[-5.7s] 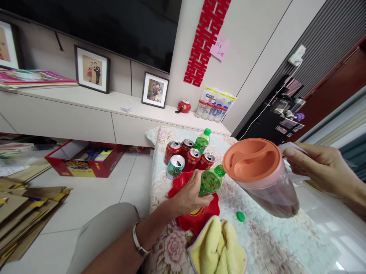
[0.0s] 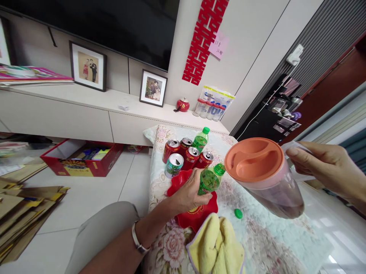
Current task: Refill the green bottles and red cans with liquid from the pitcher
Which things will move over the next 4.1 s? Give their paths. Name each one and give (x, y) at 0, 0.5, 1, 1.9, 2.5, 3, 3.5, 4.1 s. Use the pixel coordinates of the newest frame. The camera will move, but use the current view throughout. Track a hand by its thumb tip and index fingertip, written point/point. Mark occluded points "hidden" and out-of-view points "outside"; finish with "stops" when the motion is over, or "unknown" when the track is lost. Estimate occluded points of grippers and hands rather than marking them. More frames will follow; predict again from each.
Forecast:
clear pitcher with orange lid: (265, 180) (265, 180) (265, 180) (263, 170) (247, 171) (248, 176) (255, 175) (255, 175)
green plastic bottle: (210, 180) (210, 180) (209, 181) (206, 185) (204, 185) (203, 184) (203, 184) (207, 185)
left hand: (209, 196)/(209, 175) (208, 195)/(209, 176) (208, 195)/(209, 176) (206, 203)/(206, 173) (206, 202)/(205, 179) (206, 202)/(203, 180) (209, 203)/(206, 185) (219, 202)/(205, 180)

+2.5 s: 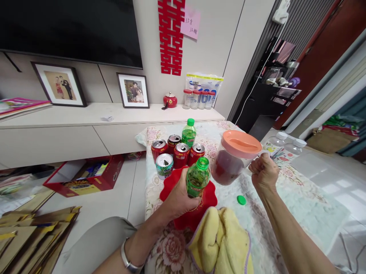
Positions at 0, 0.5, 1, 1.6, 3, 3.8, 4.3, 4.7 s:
clear pitcher with orange lid: (235, 158) (241, 161) (247, 159) stops
green bottle cap: (241, 200) (241, 200) (241, 200) (242, 200) (210, 166) stops
left hand: (201, 197)/(198, 174) (201, 197)/(196, 175) (204, 198)/(199, 180) (214, 195)/(198, 174) (207, 194)/(195, 174) (206, 194)/(193, 173) stops
right hand: (263, 151)/(264, 167) (261, 152)/(254, 158) (258, 176)/(255, 170) (240, 202)/(237, 198) (210, 167)/(199, 166) (208, 167)/(201, 168) (210, 172)/(198, 164) (211, 168)/(207, 167)

